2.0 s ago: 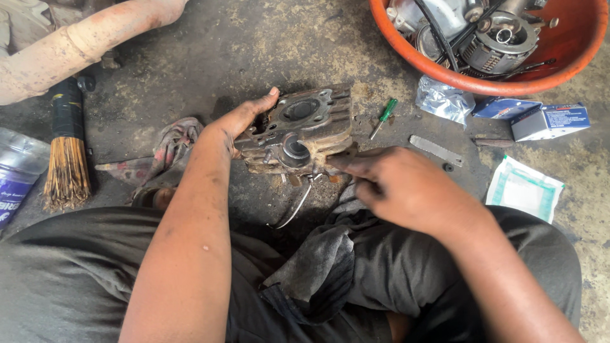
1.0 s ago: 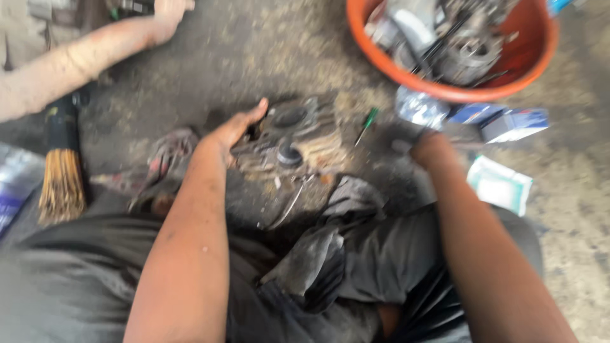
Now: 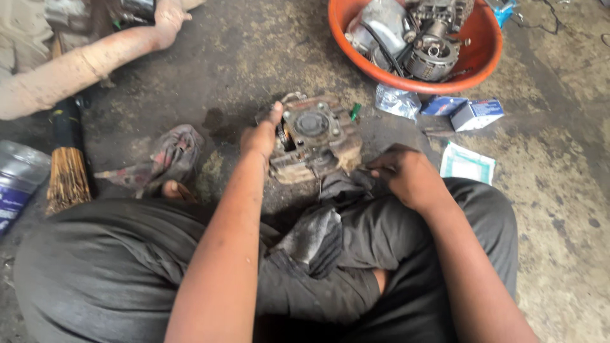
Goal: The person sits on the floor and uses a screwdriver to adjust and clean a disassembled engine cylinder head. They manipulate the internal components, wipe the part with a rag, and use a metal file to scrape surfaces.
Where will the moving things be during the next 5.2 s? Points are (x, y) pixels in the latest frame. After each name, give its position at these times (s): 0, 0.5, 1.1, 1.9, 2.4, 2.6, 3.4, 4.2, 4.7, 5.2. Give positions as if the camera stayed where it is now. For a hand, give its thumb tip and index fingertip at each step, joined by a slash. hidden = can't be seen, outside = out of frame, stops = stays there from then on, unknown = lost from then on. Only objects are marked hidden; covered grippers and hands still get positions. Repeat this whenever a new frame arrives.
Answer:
finned engine cylinder head: (313, 138) (312, 139) (314, 139) (317, 135) (313, 127) (309, 126) (303, 128) (302, 124) (306, 121) (314, 124)
flat metal file blade: (367, 171) (355, 168) (355, 169) (354, 165) (365, 149) (372, 144) (353, 142) hidden hidden hidden
left hand: (280, 105)/(263, 132) (280, 104)/(262, 133) (282, 104)/(259, 131) (288, 100)/(253, 126) (280, 95)/(269, 122) (276, 89)/(282, 110) (280, 91)/(285, 113) (278, 86)/(289, 108) (281, 82)/(288, 105) (285, 83)/(294, 103)
right hand: (376, 174)/(370, 164) (364, 172)/(359, 167) (367, 174)/(362, 169) (363, 171)/(357, 163) (366, 152)/(378, 144) (369, 151)/(381, 144) (354, 151)/(358, 148) (364, 153)/(365, 152) (356, 155)/(355, 147) (361, 162)/(360, 155)

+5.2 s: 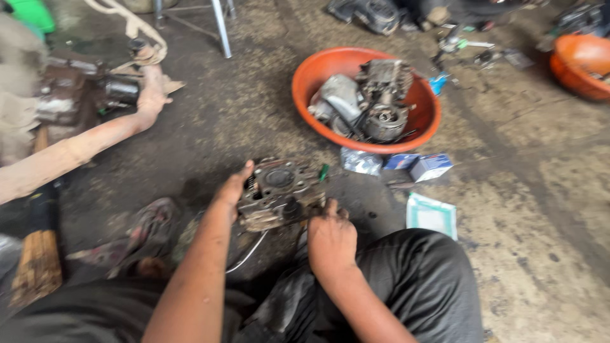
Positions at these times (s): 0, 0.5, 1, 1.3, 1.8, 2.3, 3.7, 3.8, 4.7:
flat metal file blade: hidden hidden (334, 206) (340, 202) (330, 200) (319, 204) (335, 204) (336, 206) (330, 210)
right hand: (323, 230)/(322, 224) (329, 217)/(328, 215) (336, 210)/(335, 205) (338, 206)/(338, 200) (333, 207)/(331, 198) (328, 211)/(323, 201) (334, 207)/(338, 191) (329, 209)/(336, 195) (326, 212)/(333, 211)

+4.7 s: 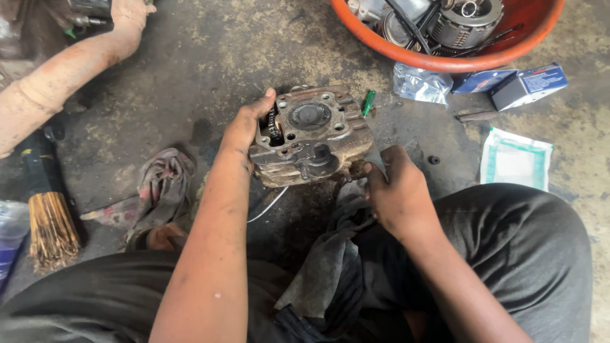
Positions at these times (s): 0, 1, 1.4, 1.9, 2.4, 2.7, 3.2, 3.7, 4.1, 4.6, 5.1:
flat metal file blade: (377, 164) (366, 174) (383, 165) (360, 169) (379, 173) (384, 166) (382, 163) (374, 172) (363, 174) (377, 173) (398, 166)
left hand: (273, 91)/(281, 109) (274, 97)/(255, 114) (268, 95)/(281, 111) (268, 94)/(279, 110) (276, 95)/(275, 114) (275, 93)/(277, 110) (276, 91)/(276, 111) (276, 93)/(280, 113) (273, 92)/(282, 111) (275, 99)/(274, 118) (273, 97)/(267, 113)
right hand: (372, 168)/(381, 165) (361, 172)/(357, 180) (379, 170)/(380, 177) (356, 174)/(356, 181) (376, 172)/(381, 170) (378, 170)/(379, 175) (380, 166)/(378, 165) (375, 175)/(377, 173) (364, 181)/(363, 179) (370, 173)/(370, 182) (395, 168)/(394, 175)

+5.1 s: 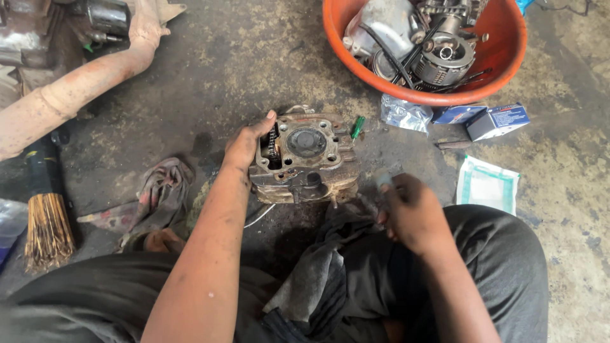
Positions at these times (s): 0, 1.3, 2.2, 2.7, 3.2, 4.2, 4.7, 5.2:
finned engine cylinder head: (305, 158) (319, 148) (331, 135) (329, 133) (330, 131) (337, 127) stops
flat metal file blade: (385, 183) hidden (363, 162) (376, 161) (370, 158) (378, 156) (380, 160) (374, 157)
left hand: (274, 112)/(266, 127) (268, 107)/(274, 123) (283, 101)/(273, 111) (283, 98)/(271, 114) (284, 94)/(272, 113) (292, 93)/(279, 113) (290, 97)/(274, 117) (294, 92)/(281, 110)
right hand: (382, 184)/(381, 190) (369, 182)/(376, 179) (365, 168)/(369, 172) (372, 164)/(367, 172) (369, 163)/(366, 168) (376, 157)/(369, 165) (379, 159)/(370, 167) (374, 160)/(365, 168)

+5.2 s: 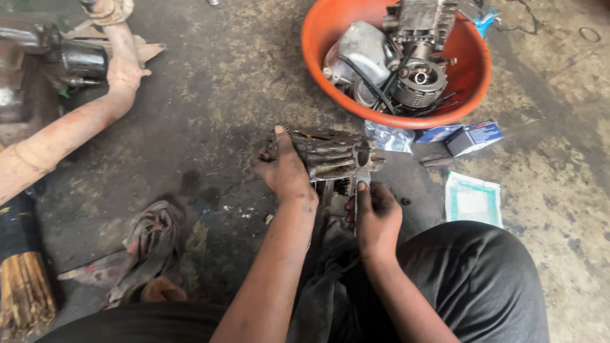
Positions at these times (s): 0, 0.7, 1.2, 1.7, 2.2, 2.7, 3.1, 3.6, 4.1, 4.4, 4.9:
finned engine cylinder head: (322, 155) (320, 155) (320, 153) (326, 159) (334, 166) (334, 164) (315, 162) (302, 161) (305, 167) (306, 168) (310, 170)
flat metal file blade: (363, 181) (363, 178) (364, 173) (365, 182) (366, 191) (367, 200) (382, 186) (350, 196) (340, 211) stops
left hand: (281, 126)/(267, 142) (282, 126)/(267, 141) (279, 126)/(265, 142) (291, 129)/(278, 136) (319, 136)/(295, 137) (306, 135)/(290, 140) (260, 149)/(255, 160) (240, 164)/(243, 172) (245, 183)/(247, 184) (245, 186)/(247, 185) (251, 186)/(250, 184)
right hand: (364, 184)/(356, 193) (363, 182)/(356, 190) (367, 176)/(368, 180) (377, 193)/(367, 187) (369, 212)/(374, 213) (368, 212)/(372, 214) (391, 186)/(388, 201) (359, 208)/(355, 192) (346, 219)/(346, 212) (347, 218)/(350, 208) (354, 216)/(352, 210)

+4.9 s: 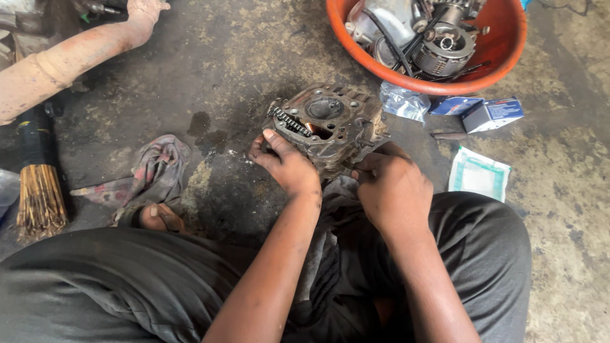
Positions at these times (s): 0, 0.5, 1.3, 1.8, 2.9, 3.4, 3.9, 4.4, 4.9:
flat metal file blade: (353, 168) (343, 170) (343, 172) (342, 174) hidden (342, 166) (338, 165) (365, 158) (359, 159)
right hand: (362, 174)/(361, 169) (352, 177)/(355, 169) (355, 180)/(354, 173) (350, 176)/(352, 170) (359, 171)/(352, 165) (351, 171)/(353, 162) (344, 175)/(343, 166) (377, 172)/(373, 156) (367, 170)/(364, 154)

